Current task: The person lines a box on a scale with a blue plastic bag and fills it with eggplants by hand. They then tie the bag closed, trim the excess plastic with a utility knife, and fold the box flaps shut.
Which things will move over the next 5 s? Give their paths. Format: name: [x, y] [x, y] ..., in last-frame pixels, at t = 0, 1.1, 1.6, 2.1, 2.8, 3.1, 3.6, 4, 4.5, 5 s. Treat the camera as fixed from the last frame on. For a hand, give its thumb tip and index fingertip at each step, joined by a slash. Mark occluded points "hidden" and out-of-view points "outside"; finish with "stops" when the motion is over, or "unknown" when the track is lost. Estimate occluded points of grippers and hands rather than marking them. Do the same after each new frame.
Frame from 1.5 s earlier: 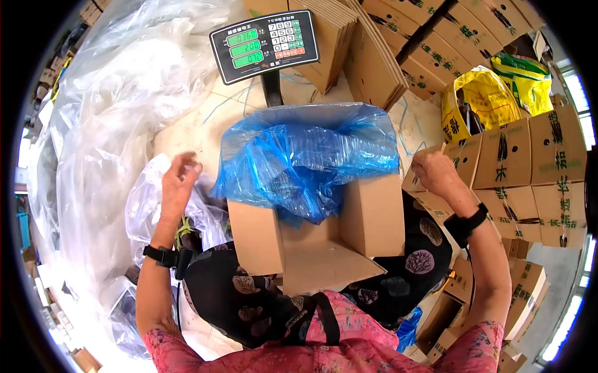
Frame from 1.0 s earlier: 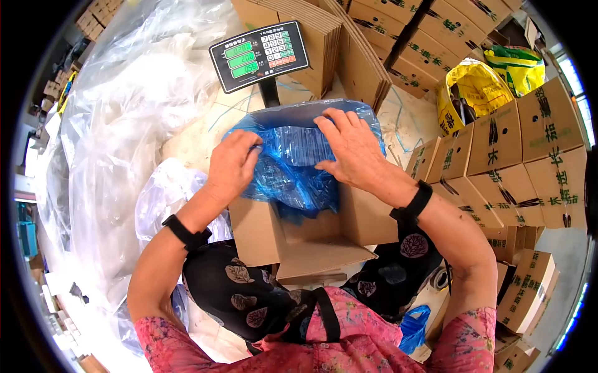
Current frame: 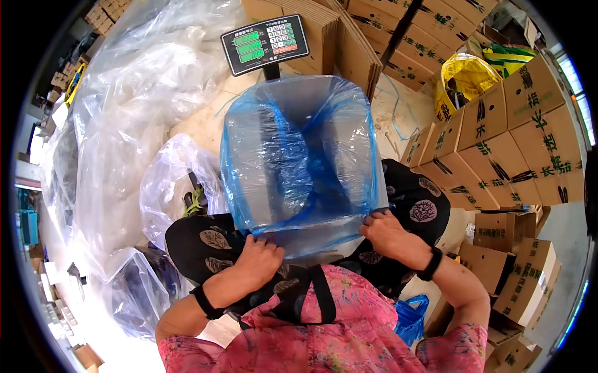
blue plastic bag: [304, 166] [300, 157] [296, 162] [307, 167] [312, 172] [318, 160] [308, 151] stops
open cardboard box: [304, 173] [300, 160] [299, 165] [305, 166] [301, 154] stops
clear plastic bag of eggplants: [182, 191] [182, 191] [182, 191] [182, 191] [182, 191] [182, 191] [182, 191] [182, 200] [183, 191] [181, 173]
large purple eggplant: hidden hidden hidden hidden hidden [187, 201] [187, 201] [187, 201] [194, 193] [200, 186]
left hand: [275, 261]/[275, 254] [241, 162]/[241, 155] [239, 180]/[244, 179] [235, 192]/[239, 191] [213, 160]/[219, 159] [209, 212]/[201, 203] [198, 222]/[189, 215] [237, 191]/[232, 179] [227, 181]/[229, 172] [216, 175]/[205, 178]
right hand: [374, 237]/[367, 232] [371, 172]/[383, 151] [306, 173]/[310, 156] [302, 188]/[300, 188] [313, 183]/[314, 184] [310, 175]/[306, 168] [306, 180]/[310, 177] [267, 170]/[270, 167] [204, 151]/[195, 131] [196, 162]/[188, 148]

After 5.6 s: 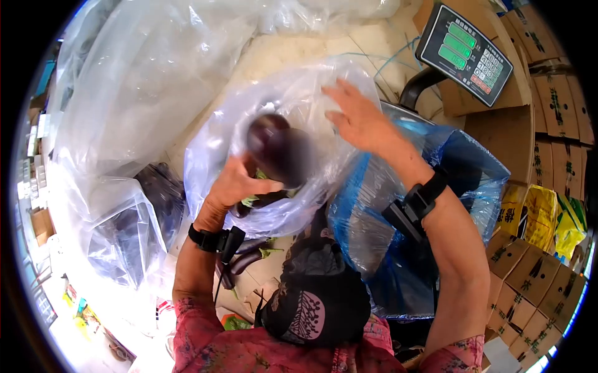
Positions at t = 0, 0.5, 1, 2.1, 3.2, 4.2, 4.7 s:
large purple eggplant: [276, 147] [255, 104] [323, 114] [398, 156] hidden [421, 200] [421, 200]
large dark eggplant: hidden hidden hidden hidden [295, 163] [416, 114] [454, 211]
left hand: [279, 190]/[278, 147] [256, 150]/[265, 88] [329, 166]/[326, 103] [405, 202]/[399, 137] [280, 175]/[287, 147] [415, 171]/[394, 125] [393, 191]/[395, 166]
right hand: [329, 118]/[325, 88] [296, 180]/[296, 133] [411, 155]/[353, 173] [460, 191]/[402, 205] [383, 191]/[386, 192] [437, 191]/[429, 177] [448, 215]/[443, 198]

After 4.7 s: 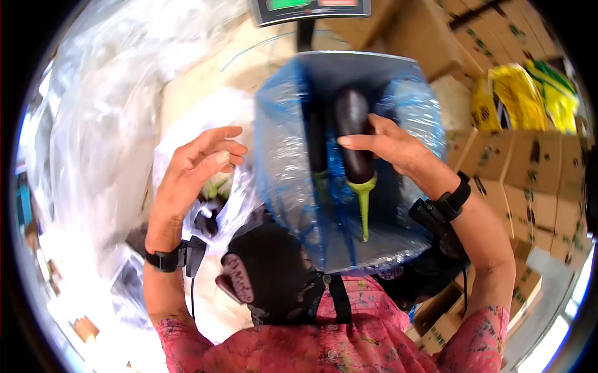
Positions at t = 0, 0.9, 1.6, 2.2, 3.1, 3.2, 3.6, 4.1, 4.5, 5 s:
clear plastic bag of eggplants: [207, 177] [224, 175] [227, 178] [217, 181] [190, 173] [208, 177] stops
large dark eggplant: [354, 135] hidden hidden hidden hidden hidden hidden hidden [345, 119] hidden
plump glossy eggplant: hidden hidden hidden [196, 211] [194, 203] [194, 203] [204, 206] [288, 111] [362, 180] [334, 180]
left hand: [229, 156]/[240, 133] [231, 255]/[228, 249] [259, 225]/[257, 215] [203, 213]/[183, 200] [154, 144]/[145, 139] [167, 164]/[162, 159] [205, 206]/[192, 187] [278, 107]/[261, 48] [286, 127]/[296, 114] [193, 194]/[196, 190]
right hand: [341, 142]/[346, 129] [350, 141]/[355, 126] [356, 149]/[356, 131] [354, 149]/[355, 134] [353, 150]/[358, 127] [358, 151]/[362, 127] [345, 144]/[351, 132] [295, 144]/[297, 44] [347, 170]/[366, 141] [317, 177]/[334, 154]

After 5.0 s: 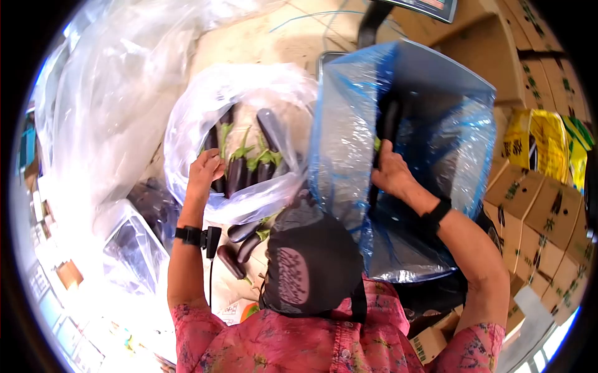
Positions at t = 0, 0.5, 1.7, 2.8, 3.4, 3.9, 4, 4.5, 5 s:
clear plastic bag of eggplants: [241, 142] [241, 142] [241, 142] [244, 154] [237, 139] [237, 150] [235, 148] [240, 156] [239, 154]
left hand: [216, 157]/[220, 152] [239, 169]/[231, 162] unknown
right hand: [362, 169]/[383, 150] [373, 181]/[382, 139] [355, 183]/[376, 143] [372, 174]/[379, 138] [370, 165]/[369, 160] [372, 174]/[371, 159] [371, 177]/[370, 157] [373, 180]/[372, 163] [372, 180]/[375, 141]

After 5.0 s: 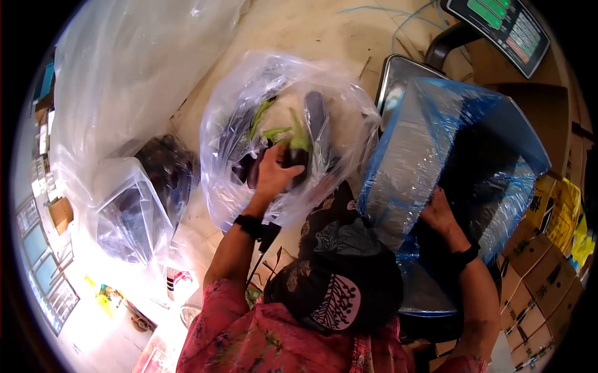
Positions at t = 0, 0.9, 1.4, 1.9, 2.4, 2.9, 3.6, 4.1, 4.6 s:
long-stemmed dark eggplant: [297, 162] [503, 239] [433, 219] [436, 201] hidden hidden hidden hidden hidden
reddish-purple eggplant: [258, 168] [258, 168] [258, 168] [258, 168] [262, 156] [263, 144] [259, 167] [238, 236] [243, 265]
left hand: [298, 168]/[287, 147] [500, 239]/[508, 183] [415, 167]/[411, 140] [237, 142]/[232, 128] [264, 159]/[262, 138] [238, 133]/[249, 108] [194, 141]/[245, 101] [230, 237]/[223, 190] [248, 265]/[235, 248]
right hand: [408, 202]/[423, 164] [539, 231]/[512, 185] [439, 195]/[457, 187] [432, 201]/[457, 172] [434, 198]/[456, 165] [434, 196]/[457, 163] [433, 197]/[456, 163] [439, 186]/[454, 155] [430, 194]/[451, 173]

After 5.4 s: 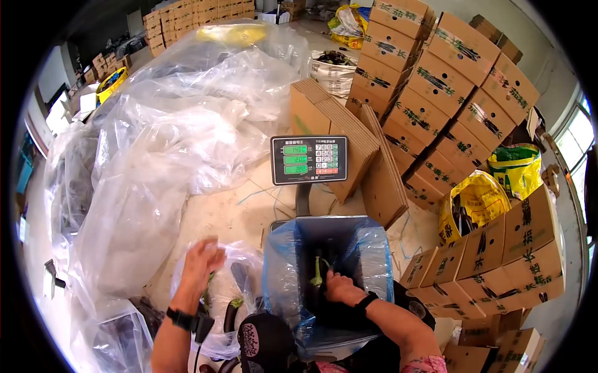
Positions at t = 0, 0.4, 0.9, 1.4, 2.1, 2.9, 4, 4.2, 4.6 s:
clear plastic bag of eggplants: [222, 297] [222, 297] [211, 287] [202, 284] [219, 277] [231, 218] stops
curved purple eggplant: hidden hidden [219, 357] [219, 357] [219, 357] [219, 357] [205, 231] [237, 204] [237, 204]
short dark eggplant: hidden hidden [218, 350] [218, 350] [218, 350] [232, 347] [217, 317] [215, 326] [221, 294]
left hand: [214, 247]/[216, 240] [216, 322]/[210, 315] [177, 258]/[165, 248] [169, 307]/[162, 303] [239, 314]/[230, 305] [234, 355]/[225, 341] [186, 269]/[174, 262] [201, 309]/[189, 312] [217, 295]/[209, 285]
right hand: [322, 293]/[332, 269] [321, 295]/[332, 265] [326, 296]/[334, 263] [335, 293]/[334, 262] [338, 292]/[333, 263] [331, 288]/[330, 267] [335, 276]/[338, 262] [343, 260]/[348, 248] [340, 255]/[344, 247]

